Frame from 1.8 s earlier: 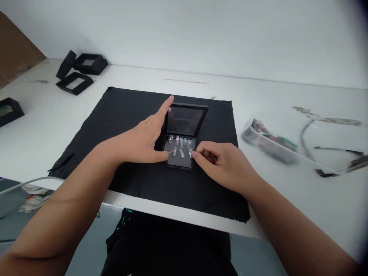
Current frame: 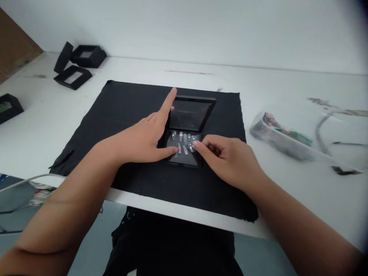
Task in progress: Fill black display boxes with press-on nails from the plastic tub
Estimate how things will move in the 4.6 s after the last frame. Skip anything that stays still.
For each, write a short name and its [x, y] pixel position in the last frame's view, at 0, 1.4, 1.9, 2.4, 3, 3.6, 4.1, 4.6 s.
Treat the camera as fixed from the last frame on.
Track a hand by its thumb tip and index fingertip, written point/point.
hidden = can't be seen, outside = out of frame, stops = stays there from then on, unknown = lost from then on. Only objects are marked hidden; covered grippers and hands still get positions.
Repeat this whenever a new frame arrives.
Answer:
silver decorated press-on nail: [193, 147] [242, 164] [240, 161] [243, 161] [206, 149] [201, 156] [198, 154] [197, 153]
left hand: [179, 154]/[175, 87] [168, 112]/[173, 81] [168, 113]/[173, 77] [173, 115]/[178, 84] [183, 129]/[182, 88] [182, 126]/[180, 87] [183, 130]/[177, 83] unknown
right hand: [193, 143]/[210, 158] [242, 149]/[250, 153] [236, 166]/[243, 162] [235, 165]/[251, 174] [203, 153]/[209, 158] [198, 152]/[208, 161] [198, 154]/[212, 160] [207, 143]/[223, 157]

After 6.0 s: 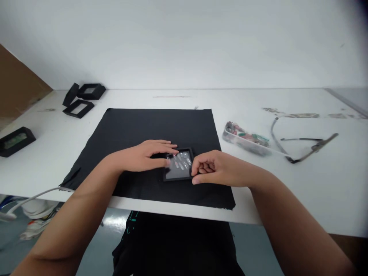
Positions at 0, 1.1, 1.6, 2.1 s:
black display box with nails: [178, 164] [177, 155] stops
left hand: [168, 163]/[179, 153] [175, 155]/[179, 144] [172, 143]/[179, 143] [179, 166]/[179, 143]

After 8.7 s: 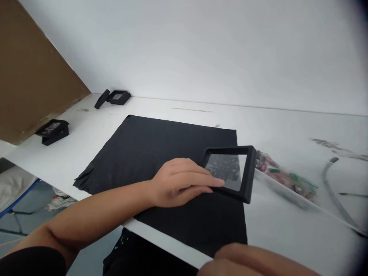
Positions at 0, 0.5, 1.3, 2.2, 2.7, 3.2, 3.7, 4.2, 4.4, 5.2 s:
empty black display box: [228, 172] [216, 152] [253, 208] [242, 188] [216, 181] [214, 186] [212, 203] [205, 204] [203, 201] [198, 188]
left hand: [214, 190]/[221, 182] [203, 176]/[204, 153] [213, 226]/[227, 231] [220, 238]/[232, 195] [217, 227]/[216, 149] [216, 229]/[211, 155] [204, 259]/[227, 164] [211, 243]/[233, 183] [205, 243]/[231, 181] [188, 237]/[210, 146]

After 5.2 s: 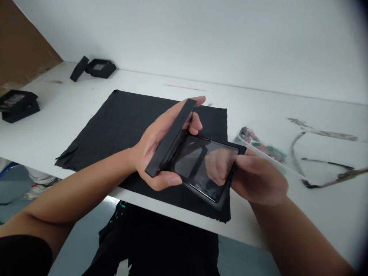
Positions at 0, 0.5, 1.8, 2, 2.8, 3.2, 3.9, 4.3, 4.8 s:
empty black display box: [193, 156] [182, 142] [174, 125] [169, 121] stops
clear plastic tub of nails: [262, 148] [262, 148] [261, 148] [261, 149] [230, 167] [225, 164] stops
left hand: [187, 188]/[212, 101] [176, 143]/[195, 105] [188, 149]/[193, 134] [190, 160]/[197, 151] [202, 183]/[214, 171] [199, 177]/[210, 169] [199, 175]/[210, 165] stops
right hand: [232, 160]/[223, 180] [198, 153]/[195, 153] [252, 145]/[260, 138] [253, 146]/[258, 144] [223, 166]/[228, 163] [215, 168]/[216, 164] [218, 164]/[217, 163] [217, 162]/[214, 161] [219, 162]/[219, 161]

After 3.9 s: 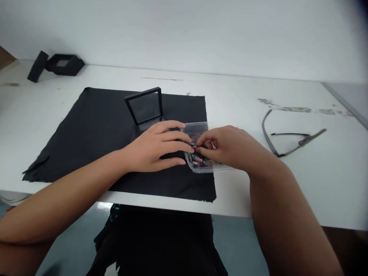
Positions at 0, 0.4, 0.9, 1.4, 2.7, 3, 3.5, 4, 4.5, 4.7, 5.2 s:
pale glittery press-on nail: hidden hidden hidden hidden hidden hidden hidden hidden [161, 128] [160, 127] [139, 115]
left hand: [182, 163]/[191, 152] [182, 162]/[192, 151] [181, 161]/[191, 151] [181, 160]/[191, 151] [183, 161]/[192, 151] [190, 174]/[192, 154] [192, 168]/[195, 155] [180, 152]/[184, 143] [162, 135]/[169, 123] [164, 137]/[170, 123] [117, 131]/[167, 102]
right hand: [200, 150]/[200, 150] [199, 149]/[196, 148] [201, 148]/[201, 147] [199, 155]/[198, 150] [208, 136]/[216, 146] [193, 158]/[202, 165] [189, 165]/[196, 173] [195, 150]/[196, 152] [200, 136]/[198, 141] [202, 135]/[200, 140] [197, 137]/[199, 140]

